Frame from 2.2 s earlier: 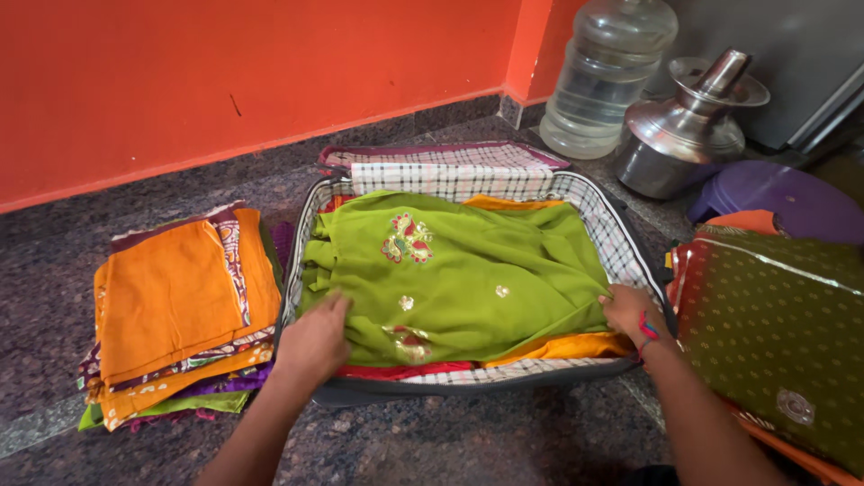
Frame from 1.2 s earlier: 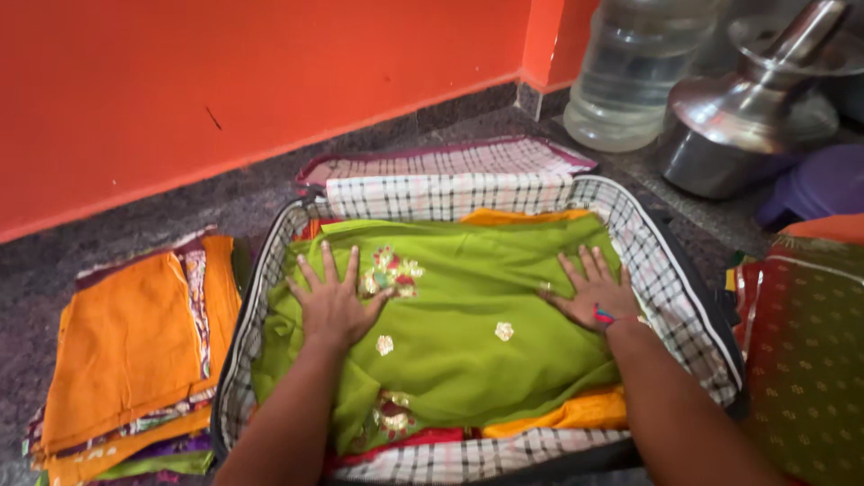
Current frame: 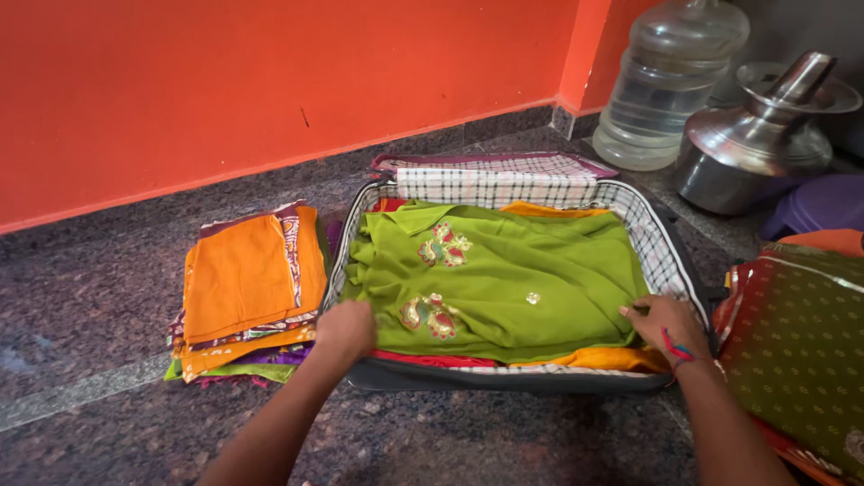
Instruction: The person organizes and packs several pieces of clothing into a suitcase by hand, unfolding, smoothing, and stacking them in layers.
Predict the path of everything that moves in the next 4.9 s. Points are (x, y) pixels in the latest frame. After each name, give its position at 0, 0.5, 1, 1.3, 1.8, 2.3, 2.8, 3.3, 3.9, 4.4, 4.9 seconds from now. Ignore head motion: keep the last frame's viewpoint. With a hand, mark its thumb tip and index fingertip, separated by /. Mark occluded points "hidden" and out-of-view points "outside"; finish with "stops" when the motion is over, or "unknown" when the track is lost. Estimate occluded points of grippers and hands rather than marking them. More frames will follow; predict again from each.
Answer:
lime green embroidered cloth: (493, 281) (497, 279) (494, 279) (493, 280) (489, 277) (494, 277) (432, 232) (410, 270) (428, 279) stops
left hand: (372, 323)/(361, 322) (396, 329)/(397, 300) (396, 330)/(395, 300) (395, 330)/(394, 300) (395, 331)/(392, 300) (395, 331)/(392, 299) (347, 253)/(383, 269) (369, 262)/(378, 263) (389, 314)/(374, 287) (418, 327)/(409, 272) (418, 283)/(392, 239)
right hand: (625, 311)/(641, 301) (653, 308)/(662, 296) (633, 310)/(650, 300) (644, 286)/(640, 292) (616, 294)/(620, 289) (623, 288)/(627, 283) (410, 258)/(407, 243) (371, 326)/(362, 283) (474, 307)/(484, 313) (485, 318)/(481, 316) (484, 328)/(486, 321)

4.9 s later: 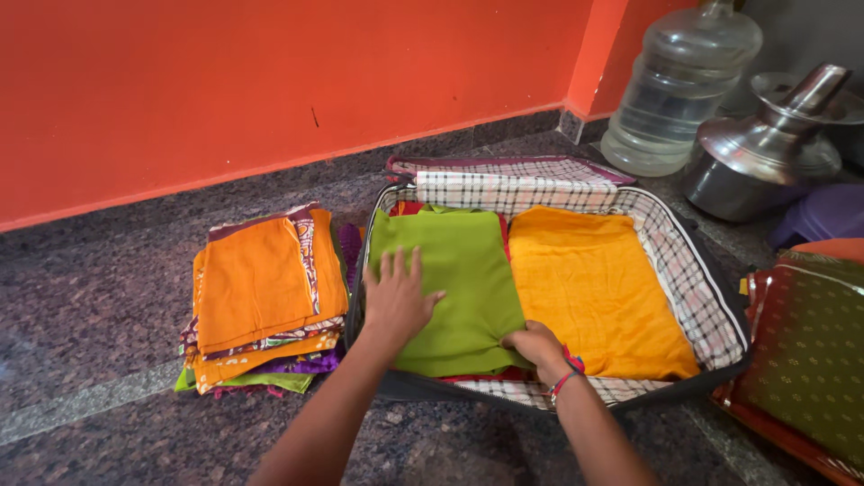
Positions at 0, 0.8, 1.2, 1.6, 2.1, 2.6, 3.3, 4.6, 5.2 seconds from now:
lime green embroidered cloth: (451, 286) (456, 289) (446, 292) (440, 290) (432, 289) (394, 282) (454, 287) (512, 284) (511, 289)
left hand: (443, 295)/(414, 247) (451, 316)/(440, 271) (448, 364)/(436, 329) (443, 360)/(431, 327) (439, 359)/(426, 326) (361, 255)/(386, 261) (374, 225)/(390, 211) (449, 320)/(444, 309) (445, 307)/(438, 306)
right hand: (504, 339)/(504, 331) (498, 327)/(509, 328) (497, 327)/(511, 331) (497, 308)/(507, 321) (482, 299)/(483, 287) (406, 360)/(378, 332) (568, 318)/(553, 259) (580, 339)/(560, 320) (580, 320)/(610, 325)

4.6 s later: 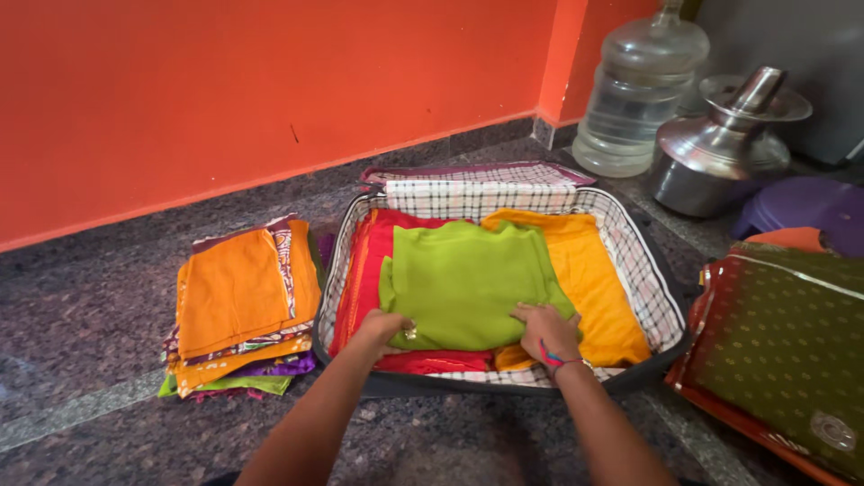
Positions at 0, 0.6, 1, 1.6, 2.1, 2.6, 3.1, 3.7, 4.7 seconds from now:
lime green embroidered cloth: (470, 286) (470, 292) (466, 292) (468, 254) (442, 239) (436, 285) (444, 292) (438, 293) (433, 278)
left hand: (412, 323)/(409, 314) (406, 311)/(402, 311) (404, 310)/(405, 309) (388, 213)/(400, 215) (372, 287)/(376, 278) (379, 320)/(372, 308) (389, 338)/(366, 306) (383, 333)/(376, 300) (378, 307)/(369, 284)
right hand: (532, 335)/(515, 318) (536, 318)/(567, 323) (533, 313)/(527, 314) (541, 235)/(530, 229) (514, 280)/(505, 273) (510, 311)/(506, 307) (521, 305)/(539, 283) (511, 302)/(522, 300) (422, 302)/(413, 321)

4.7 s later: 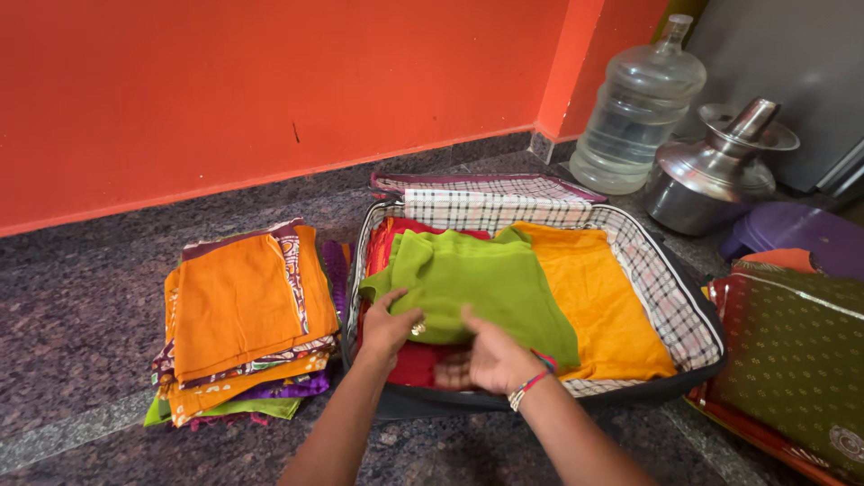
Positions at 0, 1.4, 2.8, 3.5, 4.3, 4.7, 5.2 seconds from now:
lime green embroidered cloth: (475, 286) (365, 309) (586, 379) (516, 329) (582, 398) outside outside
left hand: (420, 316)/(405, 291) (308, 310)/(339, 279) (458, 344)/(487, 339) (475, 312)/(442, 252) (576, 394)/(590, 308) (833, 273)/(857, 190) (785, 371)/(734, 308)
right hand: (466, 311)/(451, 330) (389, 365)/(383, 294) (602, 373)/(557, 366) (506, 329)/(504, 266) (588, 409)/(591, 339) outside outside

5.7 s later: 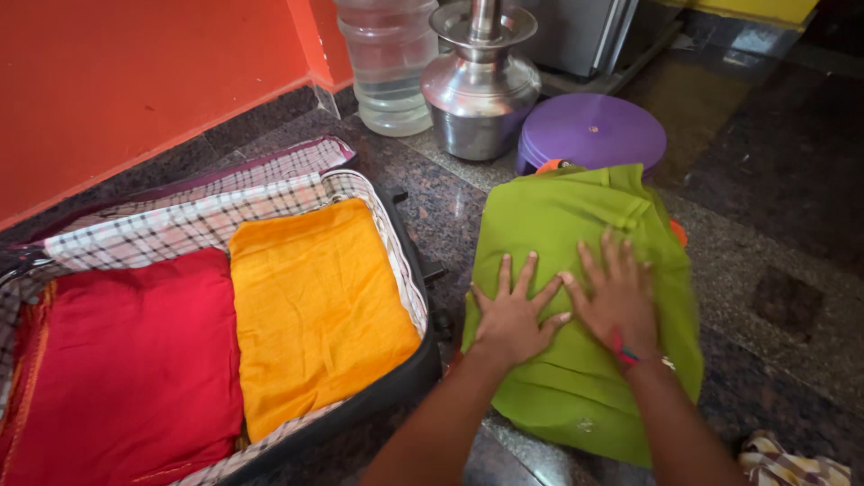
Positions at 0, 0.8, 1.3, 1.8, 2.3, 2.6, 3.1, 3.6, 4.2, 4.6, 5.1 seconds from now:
lime green embroidered cloth: (583, 308) (563, 310) (487, 327) stops
left hand: (570, 321)/(563, 273) (426, 435)/(435, 375) outside outside/(4, 481) outside/(1, 477) outside outside outside/(14, 471) (50, 483)/(34, 451) outside (50, 485)/outside
right hand: (563, 275)/(582, 235) (563, 270)/(592, 238) (560, 280)/(594, 248) (194, 371)/(206, 291) outside/(125, 440) (272, 328)/(287, 307) (488, 320)/(517, 281) (161, 407)/(183, 323) (97, 456)/(140, 396) (149, 462)/(167, 408) (155, 469)/(167, 412)

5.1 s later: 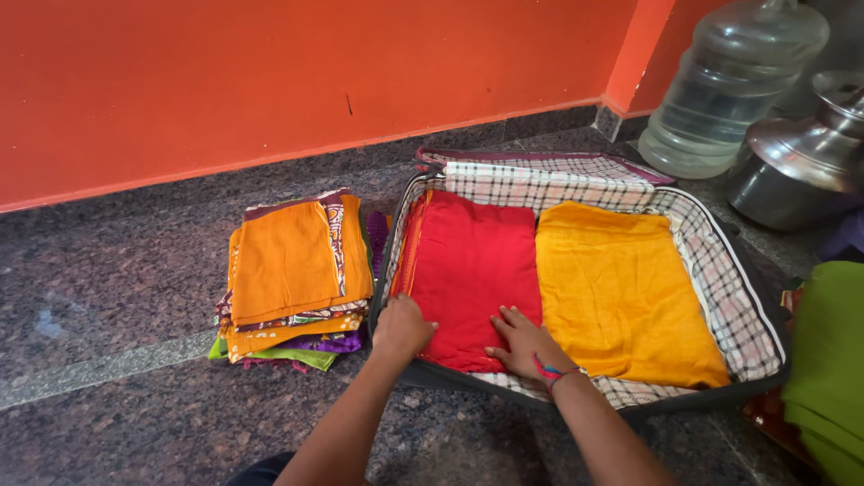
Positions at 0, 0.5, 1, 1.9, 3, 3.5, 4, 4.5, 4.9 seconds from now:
red cloth with orange border: (470, 278) (469, 278) (472, 278) (469, 279) (510, 286) (535, 294) (536, 293) (534, 285) (537, 285)
left hand: (437, 325)/(403, 305) (439, 319)/(422, 297) (472, 330)/(471, 298) (437, 334)/(433, 312) (440, 344)/(437, 312) (443, 348)/(440, 314) (446, 345)/(441, 313) stops
right hand: (488, 351)/(494, 315) (486, 351)/(494, 317) (493, 303)/(489, 304) (496, 309)/(499, 292) (573, 265)/(565, 234) (648, 305)/(654, 270) (672, 341)/(690, 300) (613, 367)/(617, 363) (641, 333)/(665, 341)

